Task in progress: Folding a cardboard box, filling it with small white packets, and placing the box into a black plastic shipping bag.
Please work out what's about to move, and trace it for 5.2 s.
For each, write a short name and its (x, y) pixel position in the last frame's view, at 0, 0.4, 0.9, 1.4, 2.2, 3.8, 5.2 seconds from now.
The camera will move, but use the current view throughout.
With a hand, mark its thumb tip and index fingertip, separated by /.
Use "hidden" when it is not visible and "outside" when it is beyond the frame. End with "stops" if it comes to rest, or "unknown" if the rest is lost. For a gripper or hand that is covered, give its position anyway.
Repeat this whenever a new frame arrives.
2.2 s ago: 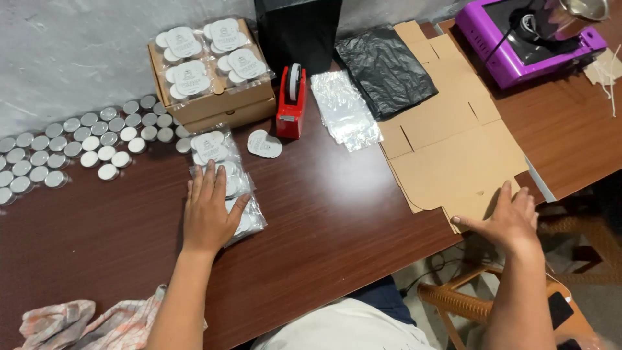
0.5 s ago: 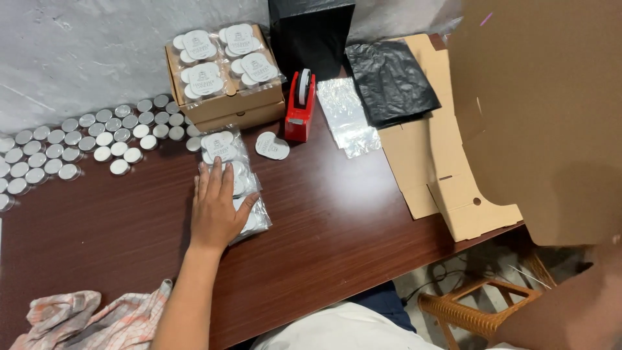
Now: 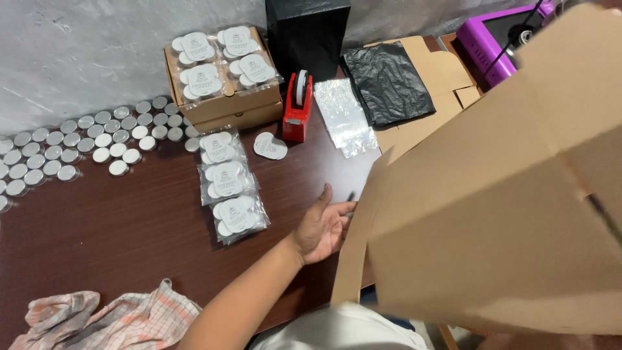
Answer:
brown cardboard mailer box: hidden (430, 166) (371, 178) (354, 178) (348, 183) hidden (372, 236)
left hand: (330, 185)/(366, 203) (312, 176)/(296, 146) (288, 166)/(267, 134) (281, 160)/(276, 133) (298, 145)/(296, 127) (339, 132)/(345, 75) (268, 243)/(263, 208)

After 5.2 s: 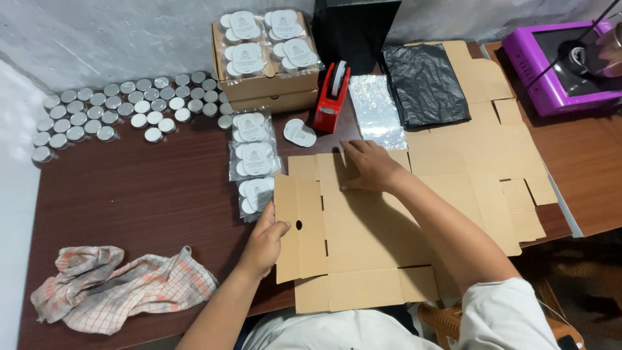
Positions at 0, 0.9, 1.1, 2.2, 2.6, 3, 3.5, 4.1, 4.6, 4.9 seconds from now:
brown cardboard mailer box: (389, 233) (381, 236) (381, 236) (396, 222) (393, 230) (393, 232) (392, 232) (395, 230) (396, 225) (396, 225)
left hand: (287, 223)/(285, 189) (280, 227)/(280, 195) (276, 228)/(276, 198) (328, 212)/(322, 172) (327, 205)/(326, 168) (319, 204)/(321, 172) (312, 196)/(316, 175) (303, 197)/(309, 175) (330, 194)/(315, 156) (341, 188)/(324, 147)
right hand: (344, 190)/(341, 143) (323, 172)/(319, 169) (332, 167)/(323, 168) (340, 257)/(331, 220) (367, 299)/(345, 276) (353, 281)/(342, 273) (319, 281)/(331, 288) (332, 283)/(335, 280) (333, 276)/(321, 248) (333, 278)/(324, 247)

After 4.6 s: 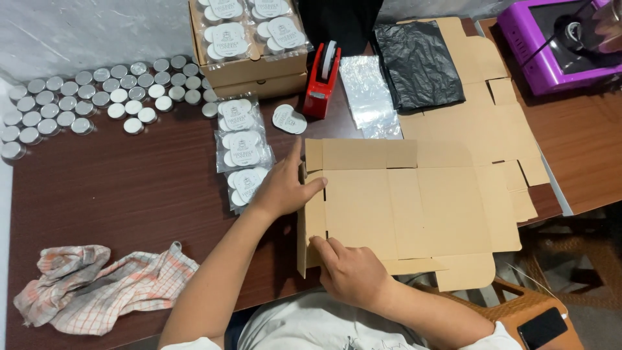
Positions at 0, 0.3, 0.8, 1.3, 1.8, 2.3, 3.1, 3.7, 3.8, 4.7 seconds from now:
left hand: (323, 184)/(306, 145) (334, 178)/(315, 135) (333, 186)/(317, 173) (338, 172)/(333, 159) (328, 168)/(332, 165) (348, 171)/(340, 149) (346, 175)/(342, 156) (319, 176)/(334, 154) (321, 183)/(337, 164) (339, 247)/(318, 226)
right hand: (328, 266)/(315, 239) (328, 268)/(318, 238) (330, 262)/(321, 236) (330, 257)/(320, 230) (327, 270)/(336, 249) (321, 258)/(346, 258) (333, 261)/(336, 240) (335, 261)/(323, 240) (340, 262)/(321, 239) (392, 181)/(391, 149)

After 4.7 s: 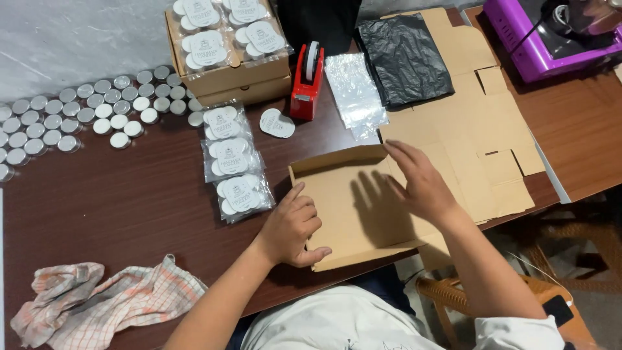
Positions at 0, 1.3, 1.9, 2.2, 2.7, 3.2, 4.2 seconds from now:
brown cardboard mailer box: (374, 209) (365, 210) (365, 212) (364, 213) (366, 232) (368, 224) (364, 228)
clear packet of white discs: (242, 195) (242, 195) (245, 194) (252, 202) (274, 202) (326, 200) (317, 196)
left hand: (332, 252)/(310, 231) (315, 238)/(304, 232) (259, 200)/(222, 197) (264, 213)/(232, 197) (294, 217)/(250, 185) (306, 210)/(278, 182) (303, 214)/(285, 188)
right hand: (383, 182)/(379, 149) (351, 161)/(350, 152) (349, 169)/(344, 150) (348, 169)/(343, 150) (311, 212)/(305, 154) (328, 197)/(329, 177) (329, 201)/(344, 182)

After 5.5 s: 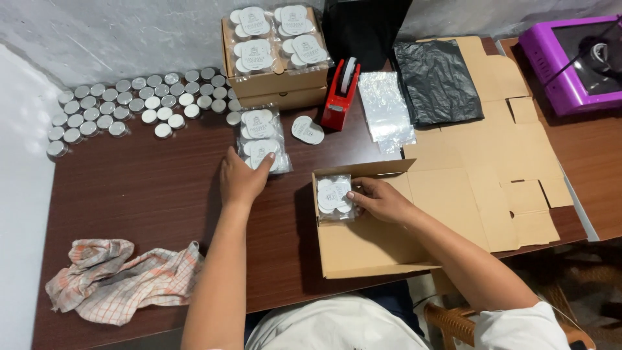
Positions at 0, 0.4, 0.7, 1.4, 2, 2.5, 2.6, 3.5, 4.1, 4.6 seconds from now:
brown cardboard mailer box: (384, 231) (384, 231) (384, 231) (384, 231) (384, 231) (386, 210) (385, 211) (382, 217) (360, 224) (360, 224)
clear packet of white discs: (262, 155) (268, 156) (270, 159) (292, 171) (357, 230) (346, 247) (347, 247) (317, 246) stops
left hand: (273, 156)/(232, 151) (280, 163)/(242, 152) (284, 167)/(246, 150) (314, 177)/(273, 158) (322, 216)/(296, 193) (330, 224)/(314, 202) (330, 224)/(315, 203) (321, 227)/(308, 202) (296, 228)/(283, 204) (297, 228)/(283, 203)
right hand: (349, 193)/(348, 187) (348, 193)/(350, 185) (348, 193)/(349, 185) (345, 209)/(356, 172) (366, 222)/(363, 192) (350, 237)/(366, 230) (348, 237)/(365, 239) (341, 224)/(335, 202) (324, 228)/(316, 195) (324, 224)/(316, 195)

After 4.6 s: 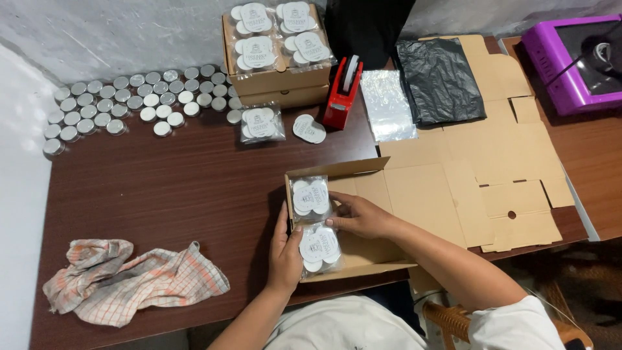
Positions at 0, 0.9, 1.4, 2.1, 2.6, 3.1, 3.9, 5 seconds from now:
clear packet of white discs: (260, 123) (263, 120) (270, 122) (310, 172) (317, 194) (313, 192) (317, 198) (319, 192)
left hand: (299, 227)/(285, 202) (274, 121)/(241, 119) (281, 127)/(251, 116) (315, 175)/(299, 158) (299, 203)/(286, 179) (312, 222)/(291, 183) (304, 220)/(297, 185) (309, 220)/(289, 179)
right hand: (326, 223)/(318, 194) (334, 204)/(328, 182) (332, 207)/(327, 183) (331, 195)/(325, 166) (325, 192)/(326, 182) (323, 191)/(324, 174) (354, 206)/(354, 187) (331, 196)/(335, 180)

